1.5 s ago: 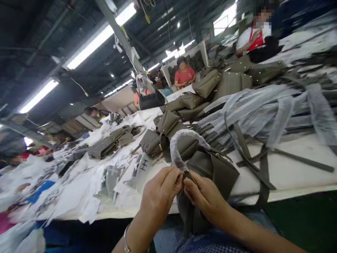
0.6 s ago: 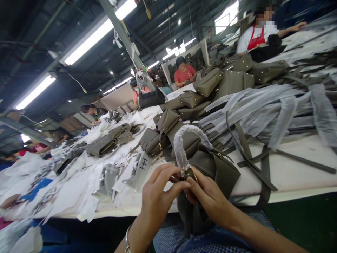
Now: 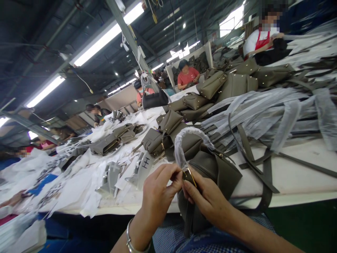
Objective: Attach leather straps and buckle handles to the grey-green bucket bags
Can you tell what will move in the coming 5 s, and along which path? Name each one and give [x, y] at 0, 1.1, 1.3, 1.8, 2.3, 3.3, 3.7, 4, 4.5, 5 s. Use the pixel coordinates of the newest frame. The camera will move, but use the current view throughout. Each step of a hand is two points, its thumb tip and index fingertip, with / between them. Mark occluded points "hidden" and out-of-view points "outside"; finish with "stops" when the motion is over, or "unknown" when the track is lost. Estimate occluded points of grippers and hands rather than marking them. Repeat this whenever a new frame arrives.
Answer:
grey-green bucket bag with wrapped buckle handle: [208, 183] [196, 188] [192, 187] [191, 171] [188, 172] [195, 181] [198, 182] [195, 185] [197, 183] [194, 190]
left hand: [180, 173]/[182, 175] [177, 176]/[181, 173] [176, 176]/[180, 173] [176, 184]/[177, 182] [170, 168]/[171, 159] [180, 162]/[186, 157] [184, 169]/[191, 165] [169, 162]/[177, 150] [181, 168]/[190, 169] [179, 144]/[190, 145]
right hand: [184, 183]/[183, 188] [194, 168]/[188, 166] [193, 169]/[188, 167] [191, 191]/[183, 188] [176, 183]/[172, 186] [180, 183]/[179, 178] [183, 183]/[180, 185] [182, 186]/[179, 185] [181, 188]/[180, 192] [182, 187]/[181, 189]

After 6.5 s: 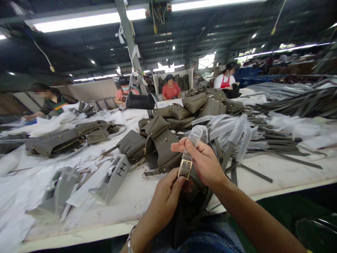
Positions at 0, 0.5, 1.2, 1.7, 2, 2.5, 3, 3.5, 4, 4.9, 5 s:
grey-green bucket bag with wrapped buckle handle: [190, 204] [184, 205] [182, 209] [194, 188] [192, 192] [189, 197] [193, 201] [185, 206] [165, 191] stops
left hand: [185, 178]/[191, 183] [177, 178]/[182, 179] [176, 186]/[180, 190] unknown
right hand: [187, 141]/[181, 143] [170, 169]/[166, 161] [180, 164]/[174, 161] [172, 176]/[168, 169] unknown

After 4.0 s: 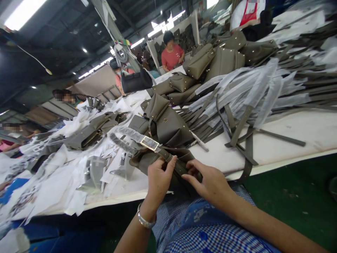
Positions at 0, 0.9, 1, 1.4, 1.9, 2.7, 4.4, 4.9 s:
grey-green bucket bag with wrapped buckle handle: [167, 169] [167, 168] [169, 169] [169, 169] [166, 168] [162, 167] [75, 136] [78, 136]
awl with tape-wrapped handle: [200, 141] [200, 141] [200, 141] [195, 137] [219, 160] [190, 175] hidden hidden
left hand: [176, 157]/[174, 163] [180, 160]/[178, 157] [180, 161]/[178, 157] [179, 162]/[178, 158] [179, 161]/[179, 158] [178, 162]/[179, 158] [75, 125]/[74, 123] [158, 111]/[146, 106]
right hand: [185, 176]/[186, 169] [186, 166]/[190, 171] [192, 155]/[195, 162] [193, 143]/[195, 138] [205, 159]/[205, 153] [187, 178]/[183, 176] unknown

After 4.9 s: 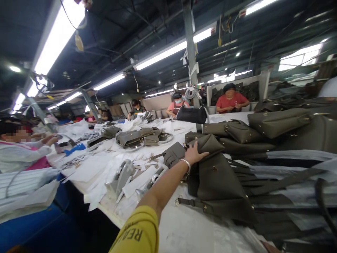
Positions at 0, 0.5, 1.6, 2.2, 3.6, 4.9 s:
grey-green bucket bag with gold clasp: [206, 146] [207, 143] [226, 240] outside outside outside
left hand: [208, 154]/[196, 142] [206, 138]/[204, 137] [166, 234]/[185, 220] [226, 248]/[237, 208] outside/[273, 249] outside

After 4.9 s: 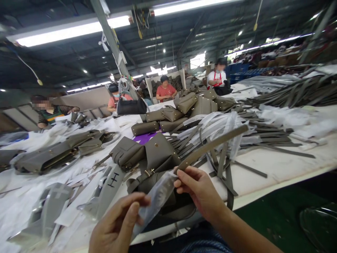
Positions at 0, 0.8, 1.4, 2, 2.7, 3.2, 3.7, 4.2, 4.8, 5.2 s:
grey-green bucket bag with gold clasp: [163, 197] [163, 197] [163, 197] [163, 197] [163, 197] [163, 197] [163, 197] [163, 197] [170, 199] [170, 200]
leather strap with plastic sleeve: [168, 183] [169, 190] [157, 195] [160, 209] [176, 208] [173, 200] [175, 202] [170, 211] [161, 210] [163, 216]
left hand: [141, 205]/[145, 200] [169, 195]/[168, 207] [146, 207]/[155, 188] [152, 205]/[160, 197] [195, 211]/[191, 188] [183, 203]/[184, 189] [184, 204]/[185, 191] [190, 186]/[187, 194] [193, 179]/[185, 188] [191, 178]/[186, 186]
right hand: [178, 171]/[175, 173] [205, 156]/[201, 156] [204, 169]/[200, 162] [203, 179]/[198, 170] [206, 189]/[200, 184] [207, 190]/[203, 181] [209, 196]/[204, 182] [207, 182]/[202, 168] [191, 185]/[193, 176] [190, 183]/[192, 178]

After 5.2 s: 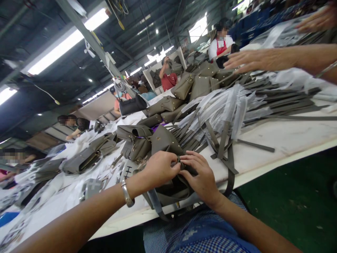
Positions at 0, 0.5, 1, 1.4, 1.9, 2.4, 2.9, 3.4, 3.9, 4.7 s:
grey-green bucket bag with gold clasp: [168, 184] [165, 184] [164, 184] [165, 183] [167, 182] [166, 181] [167, 179] stops
leather strap with plastic sleeve: [154, 197] [160, 205] [159, 205] [160, 206] [179, 176] [181, 177] [180, 175] [177, 175] [174, 177] [172, 175]
left hand: [179, 165]/[176, 171] [182, 167]/[179, 176] [177, 168]/[173, 176] [178, 171]/[179, 160] [188, 180]/[186, 168] [187, 179]/[187, 170] [182, 178]/[181, 169] [181, 178]/[181, 169] [181, 178]/[181, 169] [179, 173]/[175, 168]
right hand: [180, 169]/[180, 164] [182, 169]/[178, 165] [181, 170]/[178, 166] [185, 174]/[181, 166] [188, 173]/[186, 174] [189, 174]/[188, 173] [210, 169]/[209, 169] [191, 173]/[187, 162] [186, 172]/[183, 172] [186, 170]/[185, 169]

